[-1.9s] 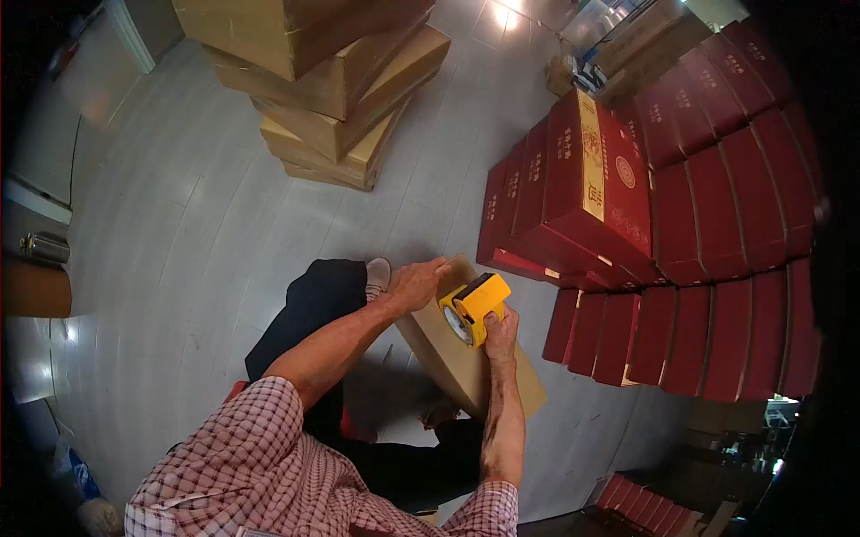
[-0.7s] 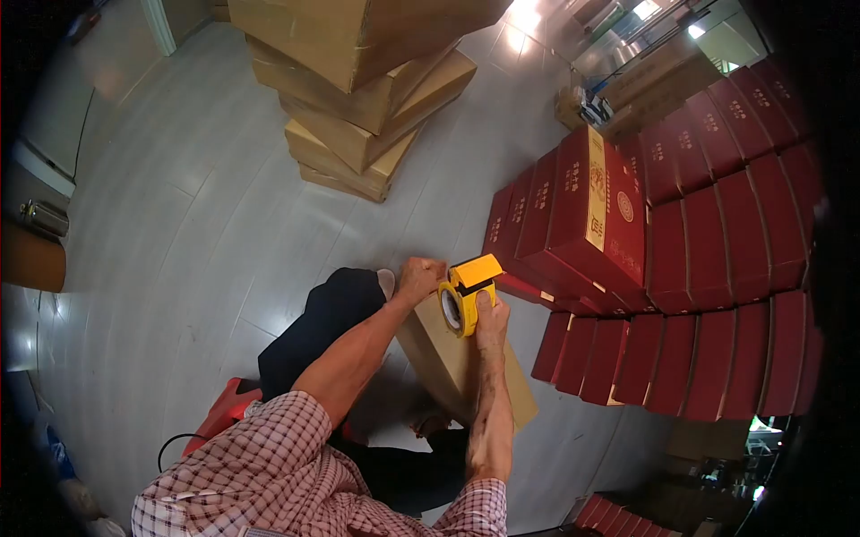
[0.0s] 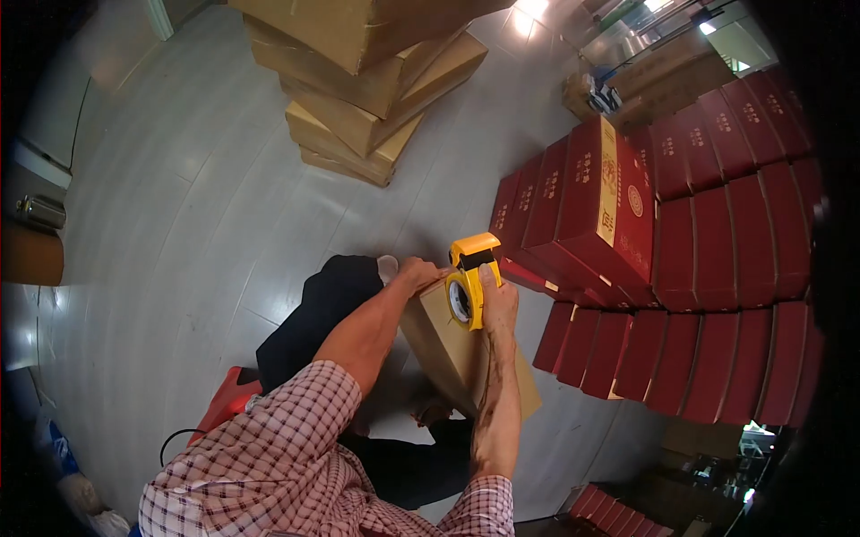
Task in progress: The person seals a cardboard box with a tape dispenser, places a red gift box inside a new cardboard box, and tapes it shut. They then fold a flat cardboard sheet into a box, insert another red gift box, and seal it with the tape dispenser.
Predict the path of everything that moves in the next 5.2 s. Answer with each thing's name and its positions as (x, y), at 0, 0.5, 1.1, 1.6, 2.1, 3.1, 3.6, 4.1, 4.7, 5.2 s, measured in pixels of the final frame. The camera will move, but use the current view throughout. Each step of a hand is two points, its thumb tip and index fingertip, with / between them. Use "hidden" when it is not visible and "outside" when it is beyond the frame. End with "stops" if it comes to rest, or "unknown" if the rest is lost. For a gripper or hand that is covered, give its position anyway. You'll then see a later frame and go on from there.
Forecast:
yellow tape dispenser: (473, 281) (474, 280) (477, 280) (512, 342) (545, 463) (538, 465) (534, 463) (514, 437) (499, 418) (499, 418)
brown cardboard box: (465, 349) (476, 350) (479, 350) (487, 346) (511, 380) (522, 397) (527, 409) (524, 407) (509, 384) (485, 358)
left hand: (443, 284)/(429, 281) (486, 247)/(488, 252) (505, 265)/(497, 280) (495, 274)/(494, 280) (525, 345)/(513, 324) (523, 411)/(535, 386) (519, 429)/(531, 390) (517, 426)/(536, 394) (513, 407)/(538, 393) (489, 286)/(489, 257)
right hand: (483, 266)/(474, 283) (482, 269)/(475, 285) (485, 275)/(478, 288) (518, 343)/(516, 353) (552, 468)/(552, 472) (540, 468)/(538, 468) (534, 463)/(532, 465) (511, 433)/(512, 428) (497, 414)/(498, 410) (498, 417)/(495, 414)

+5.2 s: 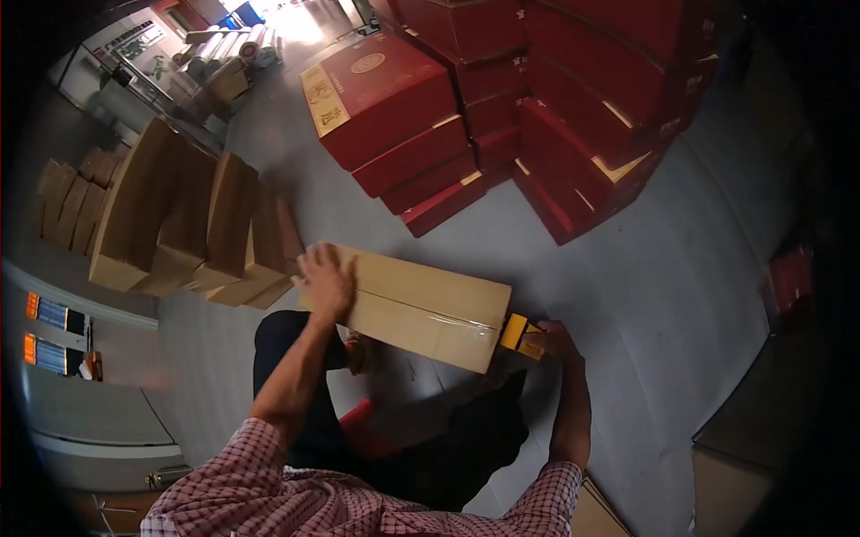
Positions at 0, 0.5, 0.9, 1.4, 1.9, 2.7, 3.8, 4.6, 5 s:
yellow tape dispenser: (525, 337) (413, 257) (292, 204) (250, 236) (234, 246) (333, 285) stops
brown cardboard box: (406, 306) (373, 290) (426, 287) (388, 275) (411, 281) (459, 315) (445, 337) stops
red gift box with gold band: (376, 94) (376, 94) (376, 94) (376, 94) (376, 94) (376, 94) (325, 122) (337, 123) (332, 135)
left hand: (344, 257)/(321, 243) (284, 233)/(300, 239) (325, 239)/(349, 252) (318, 268)/(302, 234) (319, 266)/(293, 233) (356, 292)/(373, 293) (239, 170)/(268, 172) (268, 180)/(281, 171) (214, 184)/(242, 161)
right hand: (526, 337)/(529, 336) (447, 286)/(466, 283) (366, 241)/(413, 243) (306, 242)/(337, 221) (407, 278)/(420, 260) (318, 275)/(335, 294) (348, 108)/(381, 107) (325, 14)/(362, 13) (458, 76)/(448, 79)

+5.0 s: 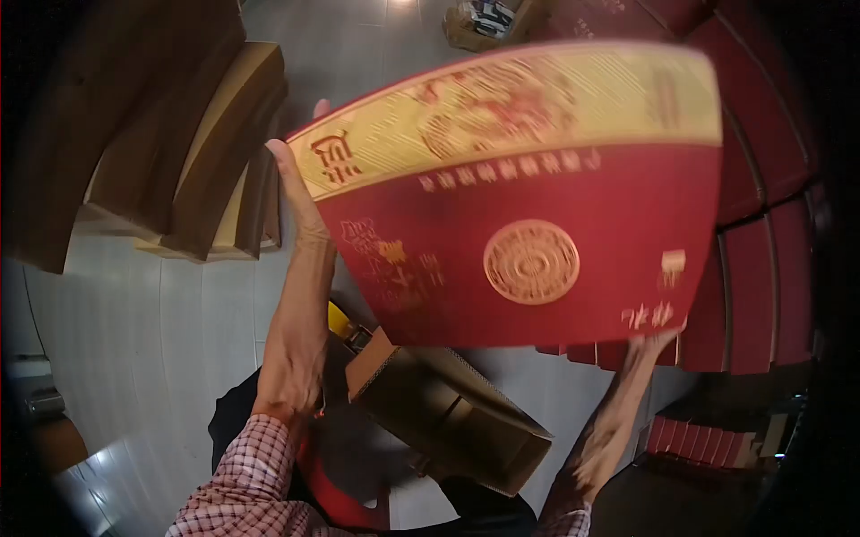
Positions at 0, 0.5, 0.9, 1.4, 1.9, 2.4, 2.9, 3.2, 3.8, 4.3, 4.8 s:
brown cardboard box: (447, 412) (447, 412) (447, 412) (447, 412) (447, 412) (443, 390) (444, 385) (446, 386) (429, 379) (431, 375) (435, 373)
red gift box with gold band: (511, 208) (546, 483) (540, 491) (525, 488) (483, 459) (442, 438) (454, 442) stops
left hand: (265, 140)/(329, 110) (357, 417)/(477, 300) (389, 432)/(475, 355) (367, 405)/(436, 354) (394, 345)/(418, 323) (357, 322)/(369, 302) (386, 358)/(380, 325) (394, 370)/(380, 326) (399, 368)/(398, 337) (400, 361)/(395, 328) (390, 345)/(400, 333)
right hand: (660, 289)/(645, 268) (570, 482)/(557, 464) (552, 495)/(538, 482) (546, 492)/(532, 482) (565, 471)/(551, 462) (439, 436)/(454, 434) (366, 405)/(369, 388) (362, 407)/(383, 396) (498, 433)/(510, 435) (453, 471)/(480, 448) (462, 439)/(501, 425)

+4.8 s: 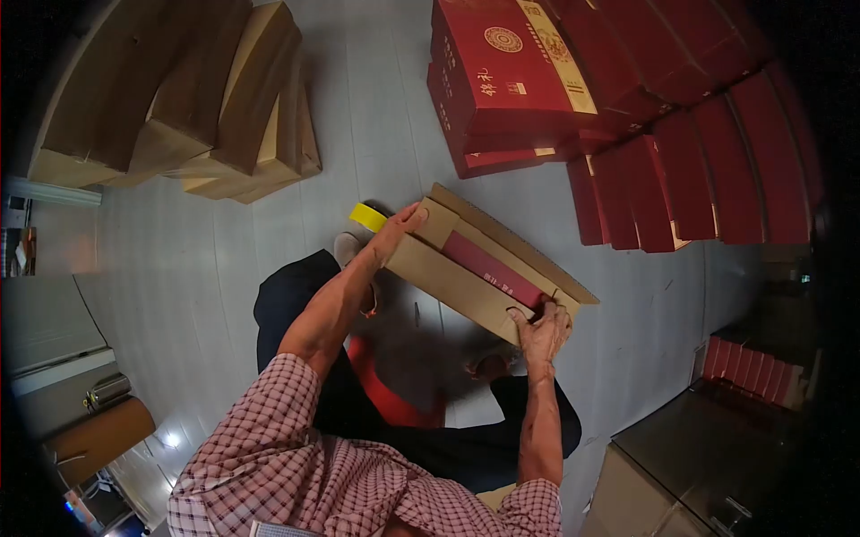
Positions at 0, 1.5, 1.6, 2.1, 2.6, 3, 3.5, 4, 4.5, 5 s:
brown cardboard box: (484, 271) (460, 269) (458, 270) (453, 269) (455, 269) (453, 269) (453, 265) (438, 265) (466, 259) (439, 267)
left hand: (426, 213)/(436, 208) (410, 240)/(403, 226) (409, 242)/(402, 226) (407, 240)/(406, 220) (408, 238)/(406, 218) (408, 232)/(406, 219) (407, 231)/(408, 219) (411, 230)/(408, 218) (407, 233)/(398, 232) (414, 227)/(390, 228)
right hand: (509, 315)/(548, 300) (415, 205)/(440, 197) (414, 205)/(438, 196) (407, 251)/(425, 200) (412, 278)/(414, 212) (413, 275)/(411, 215) (405, 277)/(412, 217) (338, 190)/(368, 165) (338, 201)/(356, 207) (350, 183)/(366, 190)

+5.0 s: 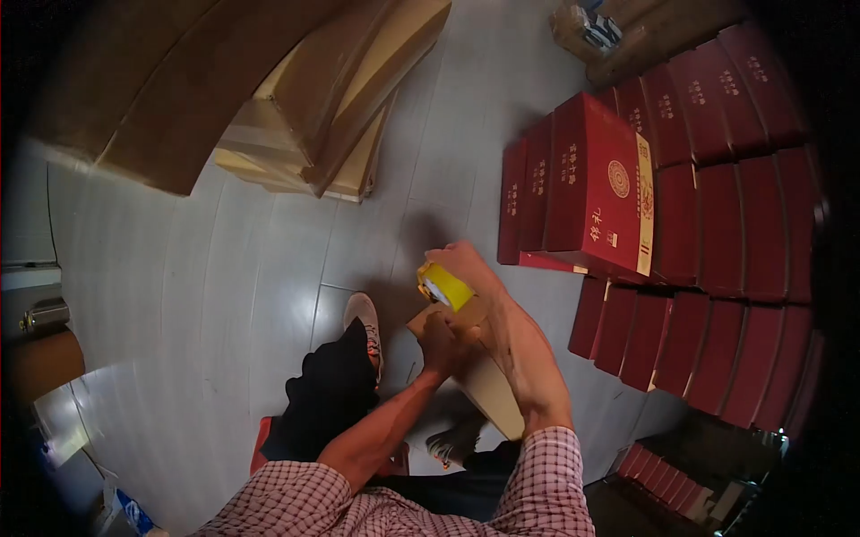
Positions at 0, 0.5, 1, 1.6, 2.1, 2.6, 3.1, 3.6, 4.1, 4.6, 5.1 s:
yellow tape dispenser: (445, 286) (527, 351) (572, 395) (557, 426) (561, 432) (555, 427) (569, 440) (583, 465) (574, 464) stops
brown cardboard box: (477, 365) (483, 373) (492, 380) (499, 391) (508, 395) (508, 392) (512, 392) (518, 397) (526, 408) (531, 414) (534, 414)
left hand: (477, 330)/(452, 320) (470, 336)/(446, 297) (474, 344)/(493, 324) (475, 370)/(490, 333) (478, 368)/(492, 331) (479, 372)/(492, 334) (477, 369)/(497, 331) (524, 362)/(516, 350) (561, 429)/(561, 427) (558, 425)/(557, 424) (555, 425)/(554, 424)
right hand: (427, 254)/(436, 265) (535, 318)/(527, 307) (606, 392)/(597, 360) (587, 435)/(586, 403) (584, 446)/(576, 418) (571, 438)/(569, 415) (580, 456)/(580, 440) (592, 481)/(593, 463) (584, 477)/(585, 460) (586, 479)/(586, 465) (581, 470)/(577, 462)

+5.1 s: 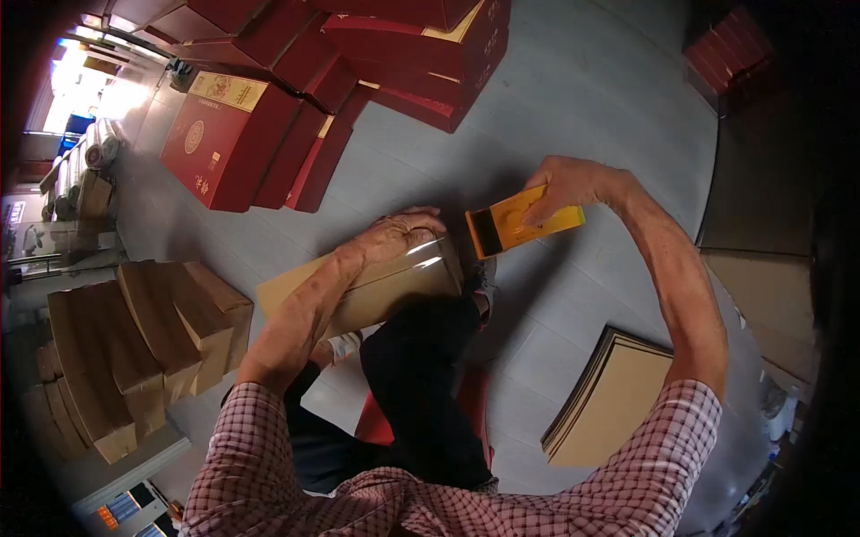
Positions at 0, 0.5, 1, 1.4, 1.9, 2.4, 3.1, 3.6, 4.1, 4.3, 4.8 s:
yellow tape dispenser: (524, 220) (521, 225) (510, 227) (499, 228) (491, 234) (484, 236) (465, 251) (458, 246) (451, 246) stops
brown cardboard box: (363, 281) (365, 284) (352, 284) (344, 284) (341, 281) (337, 284) (329, 289) (337, 295) stops
left hand: (430, 236)/(441, 231) (436, 225)/(438, 226) (449, 211)/(438, 216) (455, 222)/(446, 212) (461, 214)/(449, 202) (455, 222)/(435, 192) (429, 203)/(414, 178) (290, 292)/(296, 289) (294, 312)/(297, 304) (294, 310)/(297, 301) (295, 308)/(304, 301)
right hand: (529, 224)/(529, 214) (529, 228)/(529, 219) (525, 231)/(522, 218) (504, 230)/(489, 218) (490, 232)/(475, 220) (484, 233)/(468, 217) (449, 249)/(441, 232) (446, 245)/(447, 200) (436, 252)/(435, 208) (438, 252)/(431, 217) (436, 255)/(423, 221)

